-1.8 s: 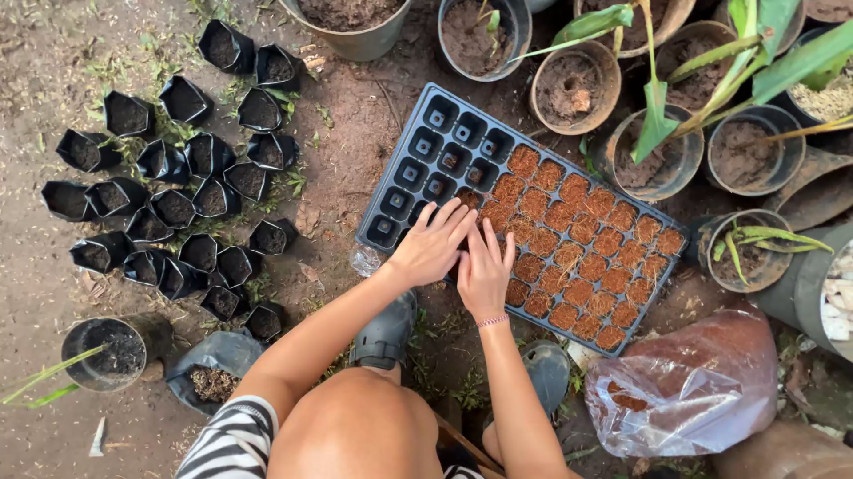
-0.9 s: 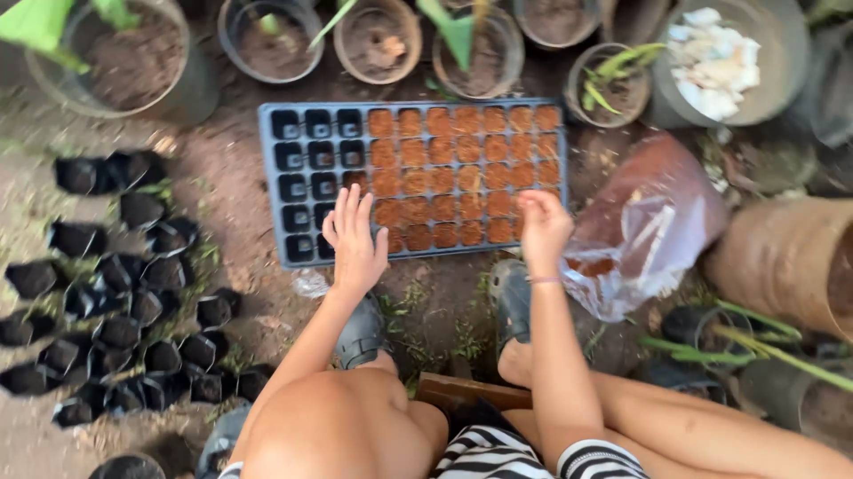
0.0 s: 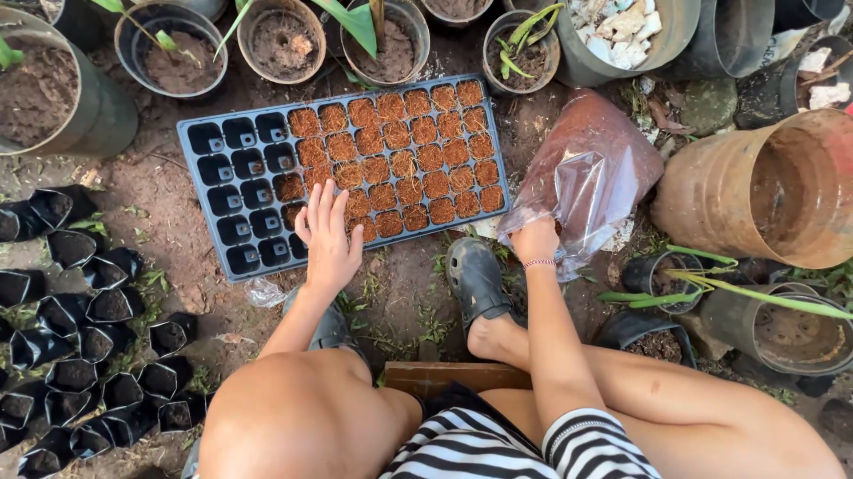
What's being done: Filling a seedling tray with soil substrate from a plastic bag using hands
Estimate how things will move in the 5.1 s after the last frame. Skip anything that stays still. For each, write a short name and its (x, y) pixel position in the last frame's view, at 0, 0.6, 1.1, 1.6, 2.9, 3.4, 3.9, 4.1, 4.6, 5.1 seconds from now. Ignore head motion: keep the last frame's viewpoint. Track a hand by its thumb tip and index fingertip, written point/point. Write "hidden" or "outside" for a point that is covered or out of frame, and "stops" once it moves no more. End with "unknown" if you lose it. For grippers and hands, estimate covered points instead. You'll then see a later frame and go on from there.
handful of brown soil: hidden hidden hidden hidden (544, 230) (579, 215) (354, 187) (316, 201) (293, 213) (296, 213)
left hand: (358, 224)/(347, 195) (358, 225)/(349, 196) (357, 225)/(348, 197) (359, 226)/(351, 199) (359, 229)/(352, 203) (315, 219)/(305, 197) (245, 227)/(226, 218) (244, 223)/(229, 210) (268, 222)/(267, 204) (277, 233)/(282, 219)
right hand: (512, 226)/(538, 216) (545, 211)/(540, 197) (513, 196)/(514, 187) (540, 231)/(528, 221) (537, 225)/(544, 225) (580, 207)/(582, 204) (352, 190)/(351, 181) (307, 203)/(309, 193) (301, 220)/(297, 204) (313, 216)/(309, 207)

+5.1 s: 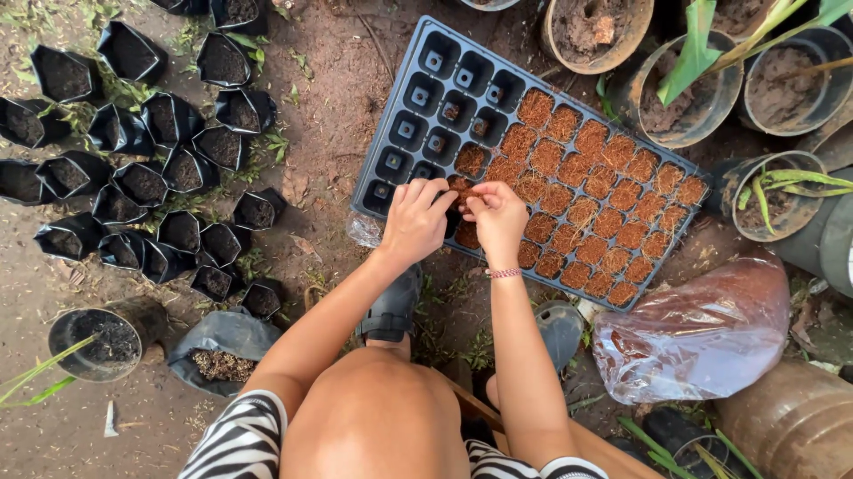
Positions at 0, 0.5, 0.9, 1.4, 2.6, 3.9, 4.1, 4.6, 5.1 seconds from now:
left hand: (439, 205)/(455, 196) (438, 215)/(456, 200) (447, 227)/(460, 207) (455, 224)/(463, 205) (425, 199)/(438, 185) (497, 236)/(506, 203) (538, 243)/(544, 223) (595, 320)/(598, 306) (576, 311)/(577, 295)
right hand: (469, 200)/(472, 189) (482, 213)/(484, 179) (463, 223)/(481, 183) (470, 215)/(460, 174) (466, 228)/(450, 193) (728, 351)/(734, 336) (695, 371)/(690, 355) (633, 334)/(647, 321) (616, 318)/(623, 316)

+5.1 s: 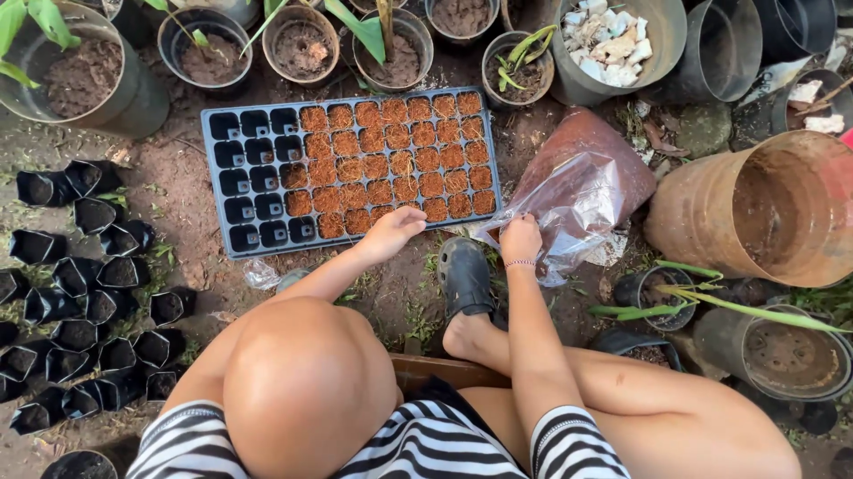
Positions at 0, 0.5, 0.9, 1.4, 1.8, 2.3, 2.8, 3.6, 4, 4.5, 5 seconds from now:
handful of brown soil: hidden hidden (536, 232) (562, 226) (500, 181) (329, 186) (298, 173) (282, 177) stops
left hand: (424, 225)/(427, 217) (428, 222)/(432, 214) (427, 218)/(431, 209) (413, 209)/(418, 206) (387, 201)/(397, 201) (321, 188)/(339, 191) (303, 172)/(301, 170) (263, 183)/(269, 172) (280, 190)/(282, 175) (277, 199)/(285, 186) (296, 210)/(296, 197)
right hand: (511, 228)/(518, 224) (519, 221)/(530, 216) (541, 231)/(551, 231) (566, 224)/(578, 224) (505, 181)/(510, 178) (330, 183)/(342, 176) (299, 176)/(302, 165) (312, 183)/(300, 166) (297, 217)/(282, 195) (311, 197)/(297, 187) (319, 190)/(305, 176)

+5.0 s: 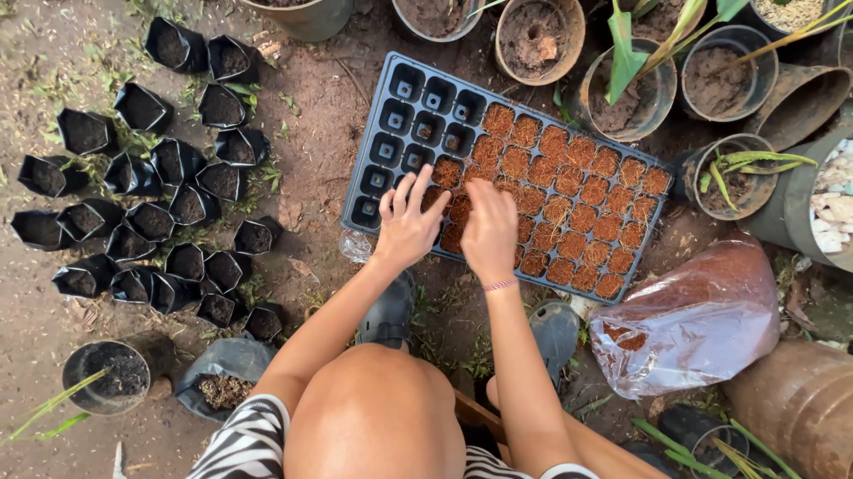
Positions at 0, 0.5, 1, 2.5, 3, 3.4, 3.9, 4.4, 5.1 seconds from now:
clear plastic bag of brown soil: (688, 321) (688, 321) (688, 321) (688, 321) (689, 310) (676, 305) (679, 306) (680, 307) (688, 310)
left hand: (438, 211)/(445, 198) (439, 211)/(437, 187) (451, 189)/(441, 170) (569, 249)/(562, 253) (497, 276)/(493, 262) (502, 274)/(492, 255) (501, 276)/(491, 257) (504, 277)/(498, 255) (484, 259)/(482, 240)
right hand: (478, 207)/(468, 182) (417, 210)/(431, 172) (515, 222)/(522, 193) (668, 316)/(666, 312) (598, 323)/(605, 324) (597, 322)/(601, 323) (607, 330)/(604, 327) (637, 306)/(630, 308) (631, 324)/(633, 322)

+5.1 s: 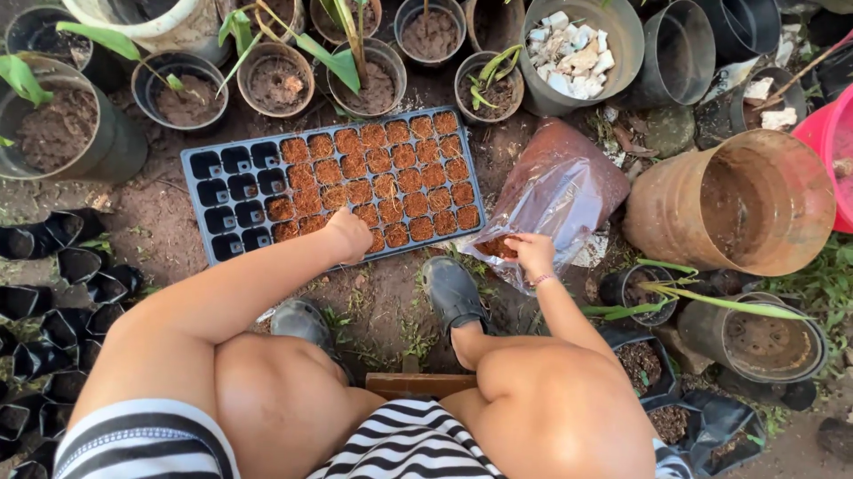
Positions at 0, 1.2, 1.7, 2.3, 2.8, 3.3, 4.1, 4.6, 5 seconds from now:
handful of brown soil: (507, 246) (439, 200) (300, 203) (288, 204) (276, 209) stops
left hand: (360, 258)/(354, 245) (287, 178)/(275, 172) (257, 181)/(266, 193) (255, 193)/(268, 198) (260, 201)/(273, 204) (258, 204)/(266, 208) (303, 264)/(284, 231) (305, 267)/(289, 235) (313, 270)/(294, 235)
right hand: (506, 238)/(511, 236) (427, 200)/(425, 193) (285, 201)/(287, 197) (287, 204)/(281, 199) (286, 216)/(282, 212) (293, 227)/(284, 220) (310, 229)/(278, 228) (310, 234)/(283, 226) (312, 228)/(285, 221)

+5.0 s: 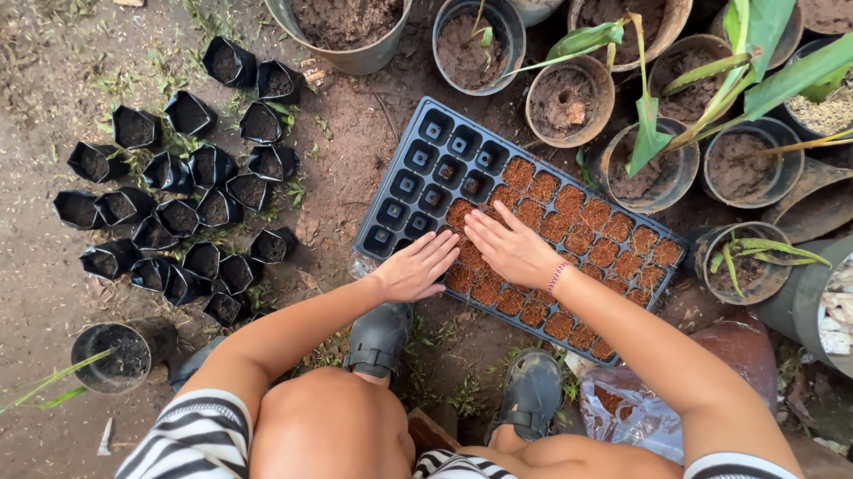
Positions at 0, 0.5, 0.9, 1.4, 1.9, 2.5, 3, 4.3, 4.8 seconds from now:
clear plastic bag of brown soil: (677, 391) (677, 391) (677, 391) (677, 391) (677, 391) (677, 391) (677, 391) (693, 381) (700, 395)
left hand: (447, 288)/(460, 248) (446, 291)/(458, 250) (440, 286)/(453, 253) (436, 288)/(454, 260) (439, 286)/(458, 256) (448, 282)/(465, 249) (469, 259)/(479, 217) (481, 235)/(475, 198) (477, 232)/(473, 198)
right hand: (481, 256)/(463, 229) (466, 262)/(458, 219) (481, 258)/(468, 232) (471, 261)/(453, 229) (462, 266)/(453, 218) (548, 263)/(554, 223) (677, 340)/(678, 323) (596, 376)/(602, 374) (608, 396)/(607, 385)

